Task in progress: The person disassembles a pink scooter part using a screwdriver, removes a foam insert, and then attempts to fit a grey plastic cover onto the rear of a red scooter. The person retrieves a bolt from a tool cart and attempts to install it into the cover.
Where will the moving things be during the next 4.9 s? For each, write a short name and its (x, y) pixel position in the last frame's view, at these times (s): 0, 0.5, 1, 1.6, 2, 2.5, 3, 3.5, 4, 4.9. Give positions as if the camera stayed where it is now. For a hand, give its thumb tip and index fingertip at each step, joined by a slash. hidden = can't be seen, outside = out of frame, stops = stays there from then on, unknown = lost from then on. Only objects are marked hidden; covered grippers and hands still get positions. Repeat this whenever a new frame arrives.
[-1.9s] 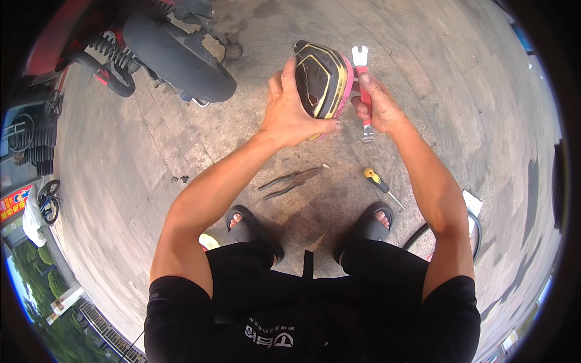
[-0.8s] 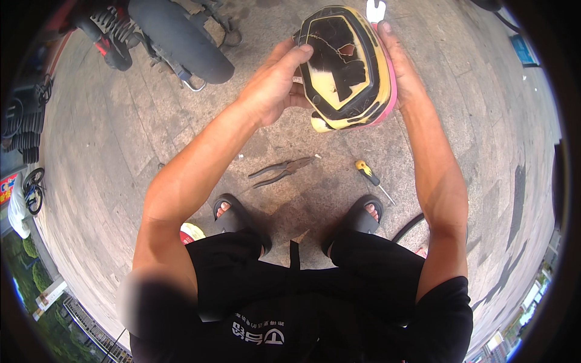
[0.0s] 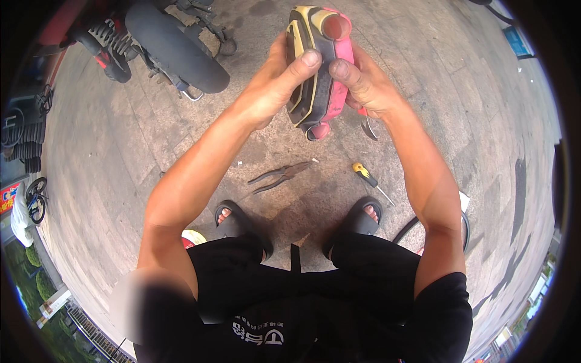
black and yellow plastic shell: (308, 71) (304, 78) (317, 64) (310, 52) (319, 59) (262, 51) (251, 35) (243, 36) (236, 37) (239, 42)
pink plastic shell: (339, 71) (334, 77) (353, 59) (350, 50) (360, 53) (301, 52) (297, 62) (281, 52) (280, 53) (265, 42)
pink oval cap: hidden hidden hidden hidden hidden hidden (320, 56) (303, 48) (302, 49) (278, 38)
red pry tool: (362, 109) (363, 110) hidden hidden hidden (344, 46) (348, 55) (329, 65) (316, 66) (290, 60)
left hand: (314, 56)/(292, 33) (331, 107)/(310, 45) (335, 123)/(287, 22) (331, 128)/(293, 14) (341, 125)/(295, 16) (306, 117)/(311, 41) (306, 83)/(294, 35) (281, 64)/(270, 26) (286, 62)/(271, 28) (280, 52)/(260, 34)
right hand: (326, 68)/(318, 36) (326, 84)/(312, 46) (342, 110)/(324, 25) (339, 114)/(330, 13) (345, 109)/(328, 16) (301, 109)/(315, 14) (314, 69)/(327, 39) (330, 77)/(327, 58) (320, 77)/(328, 69) (291, 74)/(298, 74)

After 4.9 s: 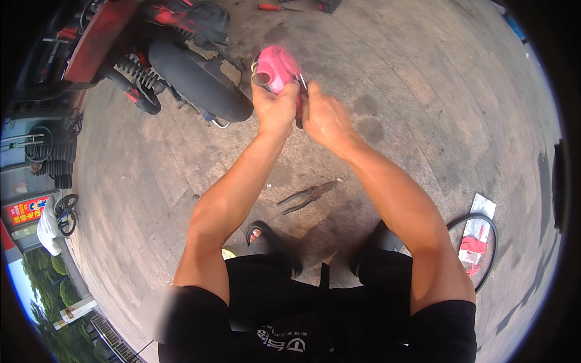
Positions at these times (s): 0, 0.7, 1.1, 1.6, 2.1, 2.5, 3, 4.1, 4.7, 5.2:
black and yellow plastic shell: (255, 74) (264, 85) hidden hidden hidden hidden hidden hidden hidden (307, 97)
pink plastic shell: (279, 73) (287, 92) (283, 100) (286, 94) (290, 102) (275, 85) (270, 83) (290, 100) (298, 113) (320, 106)
pink oval cap: (290, 67) (300, 85) (295, 92) (301, 86) (307, 97) (287, 76) (280, 75) (309, 90) (337, 141) (337, 141)
red pry tool: (304, 87) (305, 101) (315, 96) (352, 121) (353, 129) (311, 108) (306, 98) (343, 110) (380, 150) (379, 148)
left hand: (293, 80)/(273, 65) (297, 98)/(284, 82) (281, 97)/(271, 82) (287, 91)/(274, 75) (298, 104)/(291, 88) (284, 83)/(269, 72) (275, 81)/(258, 69) (288, 95)/(278, 85) (287, 111)/(286, 94) (321, 126)/(305, 97)
right hand: (306, 100)/(313, 99) (309, 117)/(314, 109) (317, 104)/(318, 102) (323, 123)/(327, 117) (321, 134)/(325, 127) (308, 117)/(312, 110) (309, 105)/(309, 98) (317, 116)/(328, 98) (369, 134)/(372, 130) (364, 85)/(333, 100)

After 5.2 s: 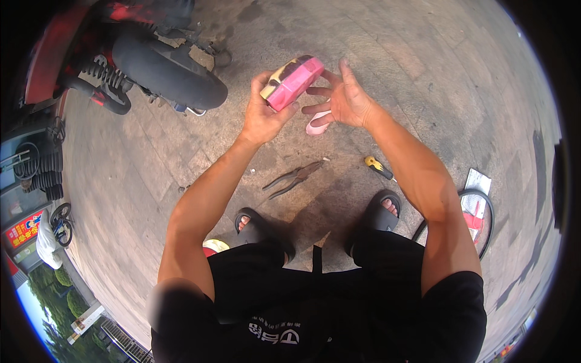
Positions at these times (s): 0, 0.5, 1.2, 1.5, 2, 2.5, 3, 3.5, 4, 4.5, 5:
black and yellow plastic shell: (282, 74) (279, 91) (269, 94) hidden hidden hidden hidden hidden hidden hidden hidden
pink plastic shell: (297, 83) (303, 83) (285, 87) (259, 95) (238, 89) (250, 95) (255, 98) (261, 95) (252, 91) (257, 89) (257, 85)
yellow and black screwdriver: (384, 172) (384, 172) (384, 172) (375, 166) (414, 9) (350, 43) (332, 33) (318, 46) (310, 33) (296, 34) (290, 20)
left hand: (300, 105)/(280, 75) (278, 69)/(256, 66) (272, 66)/(274, 49) (218, 71)/(257, 59) (179, 65)/(263, 39) (202, 55)/(276, 49) (203, 64)/(282, 46) (218, 63)/(273, 53) (219, 60)/(267, 52) (228, 60)/(270, 58) (218, 58)/(266, 48)
right hand: (345, 58)/(313, 76) (296, 107)/(296, 63) (294, 94)/(298, 53) (374, 173)/(376, 153) (455, 13)/(483, 1) (387, 67)/(486, 24) (366, 49)/outside (360, 41)/(373, 4) (352, 30)/(361, 10) (367, 27)/(372, 17) (379, 26)/(376, 3)

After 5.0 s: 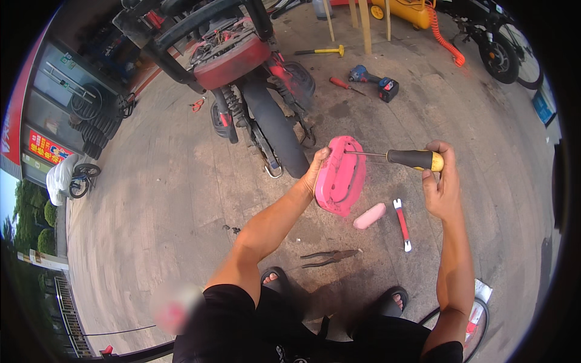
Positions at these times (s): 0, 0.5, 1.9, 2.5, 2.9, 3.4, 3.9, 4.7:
pink plastic shell: (341, 175) (340, 174) (341, 175) (341, 174) (338, 166) (338, 166) (342, 164) (346, 163)
yellow and black screwdriver: (398, 157) (410, 162) (430, 170) (425, 170) (413, 184) (402, 192) (397, 182) (401, 171)
left hand: (327, 146)/(354, 150) (323, 147)/(353, 146) (321, 149)/(354, 147) (317, 146)/(353, 146) (311, 134)/(353, 135) (307, 132)/(352, 132) (322, 137)/(353, 137) (330, 132)/(354, 138)
right hand: (429, 162)/(432, 146) (427, 164)/(432, 140) (424, 167)/(437, 137) (432, 168)/(434, 143) (433, 181)/(438, 159) (410, 203)/(418, 182) (417, 178)/(429, 162) (441, 156)/(439, 155)

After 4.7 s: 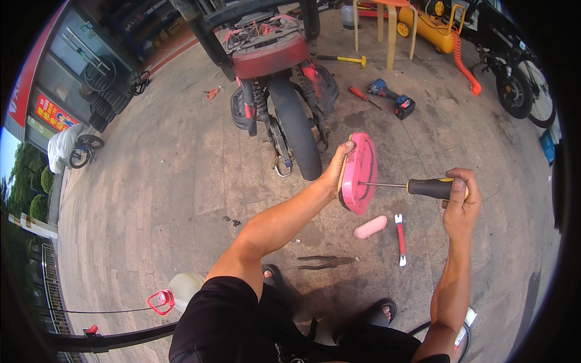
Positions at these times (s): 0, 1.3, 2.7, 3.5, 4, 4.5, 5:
left hand: (350, 140)/(370, 150) (349, 136)/(366, 146) (332, 133)/(363, 133) (339, 138)/(365, 137) (338, 137)/(367, 137) (339, 138)/(365, 135) (336, 136)/(371, 134)
right hand: (452, 179)/(449, 178) (445, 180)/(445, 173) (435, 205)/(444, 180) (447, 200)/(448, 176) (439, 200)/(446, 175) (439, 200)/(448, 177) (443, 216)/(452, 191)

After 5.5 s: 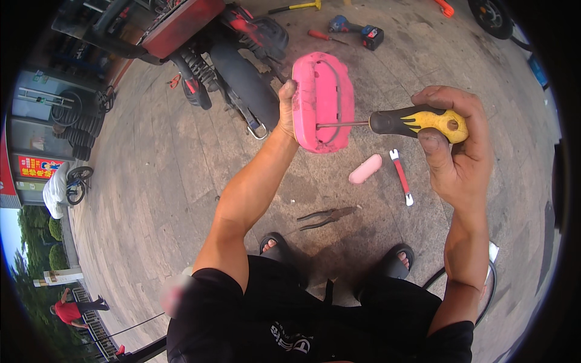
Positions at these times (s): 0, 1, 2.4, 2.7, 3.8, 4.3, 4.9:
black and yellow plastic shell: hidden hidden (337, 131) (340, 136) (351, 150) (356, 150) (338, 149)
pink plastic shell: (323, 103) (328, 111) (349, 125) (349, 131) (361, 150) (368, 148) (377, 154)
yellow and black screwdriver: (392, 123) (414, 95) (407, 96) (408, 99) (421, 169) stops
left hand: (287, 81)/(328, 66) (283, 88)/(338, 72) (341, 105)/(351, 98) (344, 113)/(344, 101) (361, 133)/(352, 121) (359, 132)/(345, 119) (328, 118)/(354, 128)
right hand: (424, 136)/(432, 99) (451, 127)/(463, 95) (449, 87)/(442, 73) (449, 93)/(441, 80) (394, 163)/(394, 144) (366, 158)/(373, 131) (394, 148)/(369, 146)

